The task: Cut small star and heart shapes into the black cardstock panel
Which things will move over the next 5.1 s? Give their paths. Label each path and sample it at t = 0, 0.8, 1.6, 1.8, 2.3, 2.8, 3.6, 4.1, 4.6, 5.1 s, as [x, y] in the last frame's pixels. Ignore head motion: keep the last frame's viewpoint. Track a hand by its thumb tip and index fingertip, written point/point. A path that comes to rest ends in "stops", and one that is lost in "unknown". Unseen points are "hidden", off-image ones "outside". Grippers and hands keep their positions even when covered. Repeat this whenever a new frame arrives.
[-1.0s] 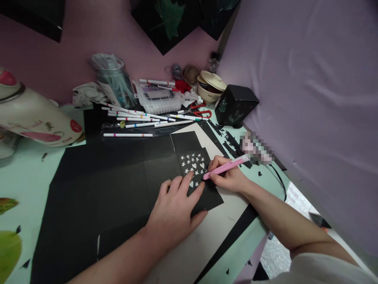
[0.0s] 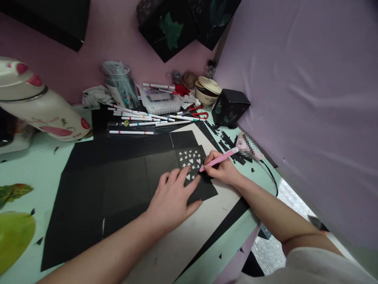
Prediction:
pink craft knife: [219, 159] [221, 162] [223, 170] [224, 174] [223, 175] [223, 177] [221, 185] [221, 187] [220, 190] [229, 171]
right hand: [204, 168]/[209, 167] [204, 169]/[204, 170] [204, 170]/[206, 173] [204, 172]/[206, 176] [205, 171]/[209, 177] [205, 172]/[210, 178] [205, 175]/[210, 183] [205, 177]/[209, 185] [205, 180]/[211, 188] [208, 169]/[209, 173]

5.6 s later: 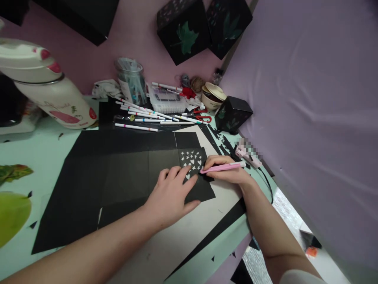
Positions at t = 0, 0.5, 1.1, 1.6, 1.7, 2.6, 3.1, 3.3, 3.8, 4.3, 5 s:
pink craft knife: [223, 167] [222, 168] [222, 166] [224, 172] [224, 174] [222, 186] [222, 186] [233, 176] [218, 159] [218, 162] [216, 160]
right hand: [208, 175]/[203, 172] [207, 176]/[203, 173] [206, 173]/[203, 172] [205, 172]/[206, 175] [206, 172]/[207, 176] [205, 177]/[208, 185] [205, 177]/[208, 185] [211, 168]/[212, 171] [203, 166]/[201, 167] [204, 171]/[206, 171] [202, 172]/[203, 170]

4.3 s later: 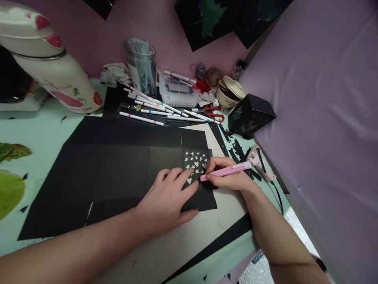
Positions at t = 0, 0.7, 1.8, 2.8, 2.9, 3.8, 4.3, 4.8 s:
pink craft knife: [226, 170] [224, 168] [220, 164] [217, 159] [216, 159] [216, 157] [218, 157] [223, 164]
right hand: [208, 178]/[210, 178] [206, 178]/[207, 176] [203, 175]/[203, 174] [202, 173]/[203, 172] [201, 171]/[204, 172] [200, 169]/[205, 170] [200, 169]/[206, 171] [203, 172]/[203, 173]

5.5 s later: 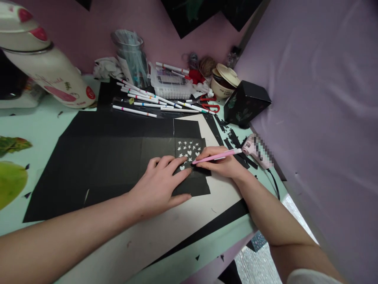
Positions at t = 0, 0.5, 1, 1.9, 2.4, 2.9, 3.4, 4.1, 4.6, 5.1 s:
pink craft knife: [217, 156] [219, 157] [220, 166] [222, 162] [221, 157] [217, 157] [218, 157] [220, 164] [222, 157] [218, 170]
right hand: [198, 165]/[196, 163] [198, 163]/[198, 164] [198, 164]/[204, 170] [198, 162]/[203, 165] [202, 161]/[199, 164] [200, 161]/[196, 164] [198, 161]/[199, 164] [199, 163]/[207, 169] [203, 154]/[202, 157] [199, 166]/[198, 168]

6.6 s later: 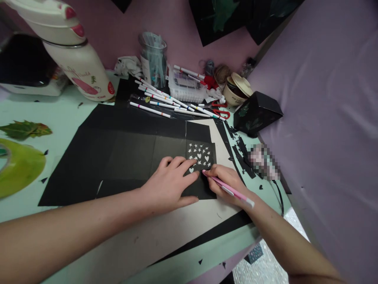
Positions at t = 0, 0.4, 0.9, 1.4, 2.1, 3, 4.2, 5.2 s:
pink craft knife: [229, 189] [230, 190] [230, 200] [224, 198] [219, 195] [227, 146] [220, 152] [222, 154]
right hand: [210, 178]/[206, 179] [211, 179]/[207, 181] [211, 182]/[213, 188] [208, 182]/[204, 181] [207, 178]/[204, 180] [209, 155]/[206, 153] [212, 169]/[204, 167] [213, 171]/[206, 169]

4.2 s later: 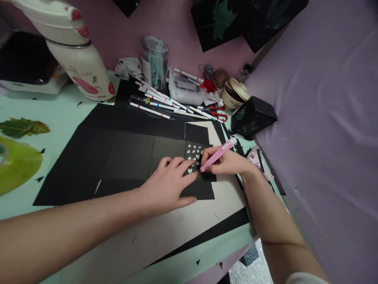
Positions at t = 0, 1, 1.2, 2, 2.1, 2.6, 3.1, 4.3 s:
right hand: [210, 170]/[203, 168] [211, 172]/[204, 170] [211, 172]/[204, 169] [206, 170]/[202, 166] [206, 169]/[203, 166] [204, 166]/[203, 163] [202, 163]/[204, 162] [207, 170]/[203, 167]

